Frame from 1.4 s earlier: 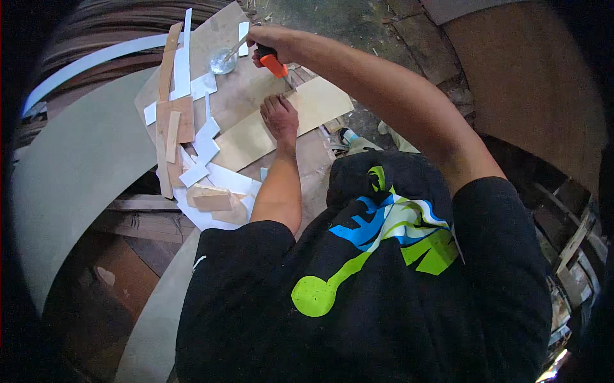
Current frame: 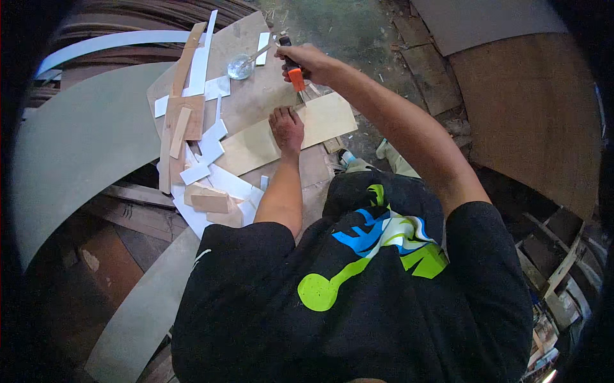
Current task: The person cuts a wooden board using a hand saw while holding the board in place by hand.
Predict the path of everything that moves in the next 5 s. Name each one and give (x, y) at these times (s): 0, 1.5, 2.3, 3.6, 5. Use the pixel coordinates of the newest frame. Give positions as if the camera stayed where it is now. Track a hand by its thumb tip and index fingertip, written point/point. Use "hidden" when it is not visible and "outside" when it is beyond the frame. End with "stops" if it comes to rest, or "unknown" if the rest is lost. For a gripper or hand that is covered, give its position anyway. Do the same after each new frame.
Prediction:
hand saw with orange and black handle: (296, 79) (304, 100) (299, 91) (315, 135) (315, 116)
right hand: (274, 54)/(280, 60) (284, 90)/(287, 92) (285, 86)/(290, 88) (303, 155)/(312, 160) (307, 142)/(315, 149)

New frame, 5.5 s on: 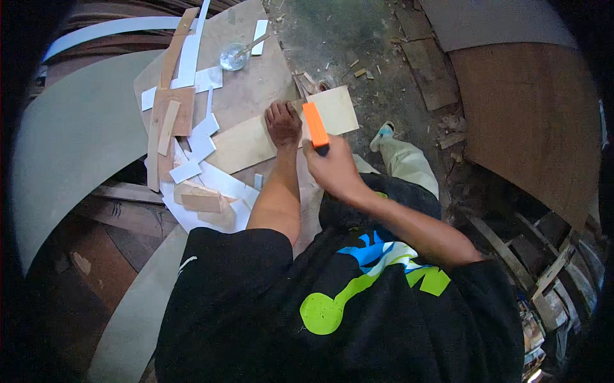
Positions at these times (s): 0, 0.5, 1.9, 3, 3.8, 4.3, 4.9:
hand saw with orange and black handle: (314, 123) (315, 106) (317, 119) (317, 145) (312, 116) (321, 148) (299, 102)
left hand: (289, 104)/(284, 104) (290, 103)/(285, 104) (292, 103)/(288, 103) (288, 104)/(284, 105) (290, 102)/(285, 102) (291, 100)/(286, 102) (263, 95)/(261, 91)
right hand: (304, 138)/(313, 145) (306, 128)/(314, 136) (308, 131)/(317, 140) (307, 162)/(315, 166) (308, 142)/(313, 146) (311, 162)/(319, 167) (293, 119)/(301, 129)

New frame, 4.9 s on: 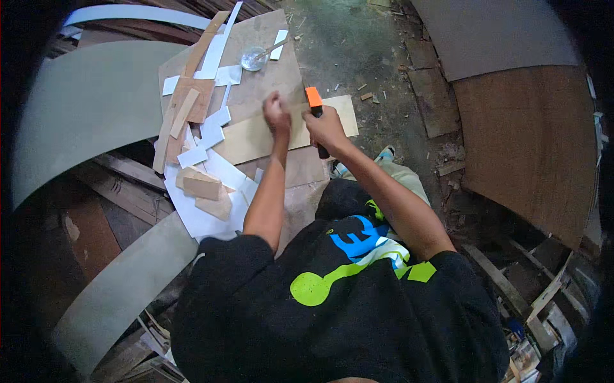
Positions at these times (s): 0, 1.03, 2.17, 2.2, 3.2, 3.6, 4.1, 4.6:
hand saw with orange and black handle: (314, 99) (322, 101) (319, 104) (320, 105) (320, 102) (322, 105) (322, 106) (328, 105)
left hand: (282, 94)/(281, 91) (69, 307)/(48, 131) unknown

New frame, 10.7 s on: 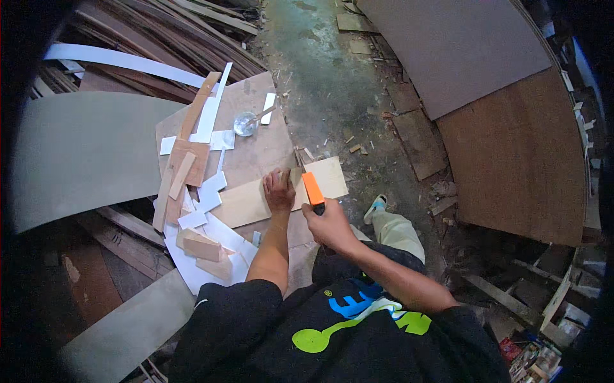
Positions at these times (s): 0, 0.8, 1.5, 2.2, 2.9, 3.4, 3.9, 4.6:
hand saw with orange and black handle: (312, 188) (303, 176) (308, 180) (314, 182) (303, 167) (309, 162) (308, 159) (300, 154)
right hand: (302, 200)/(308, 207) (299, 189)/(304, 198) (299, 191)/(304, 197) (304, 194)/(311, 205) (297, 183)/(303, 193) (297, 170)/(303, 180) (293, 153)/(298, 150) (278, 125)/(285, 130)

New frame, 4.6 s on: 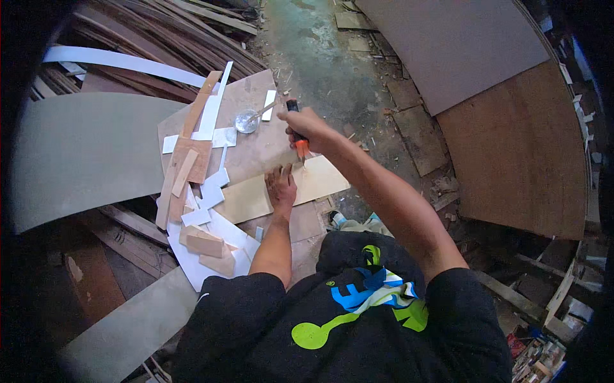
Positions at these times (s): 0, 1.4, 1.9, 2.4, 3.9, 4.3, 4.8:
hand saw with orange and black handle: (301, 146) (306, 158) (299, 151) (308, 148) (306, 157) (311, 152) (303, 164)
right hand: (279, 117)/(286, 122) (293, 152)/(295, 152) (291, 141)/(295, 140) (294, 146)/(296, 145) (294, 154)/(297, 153) (297, 152)/(300, 151) (291, 157)/(294, 155)

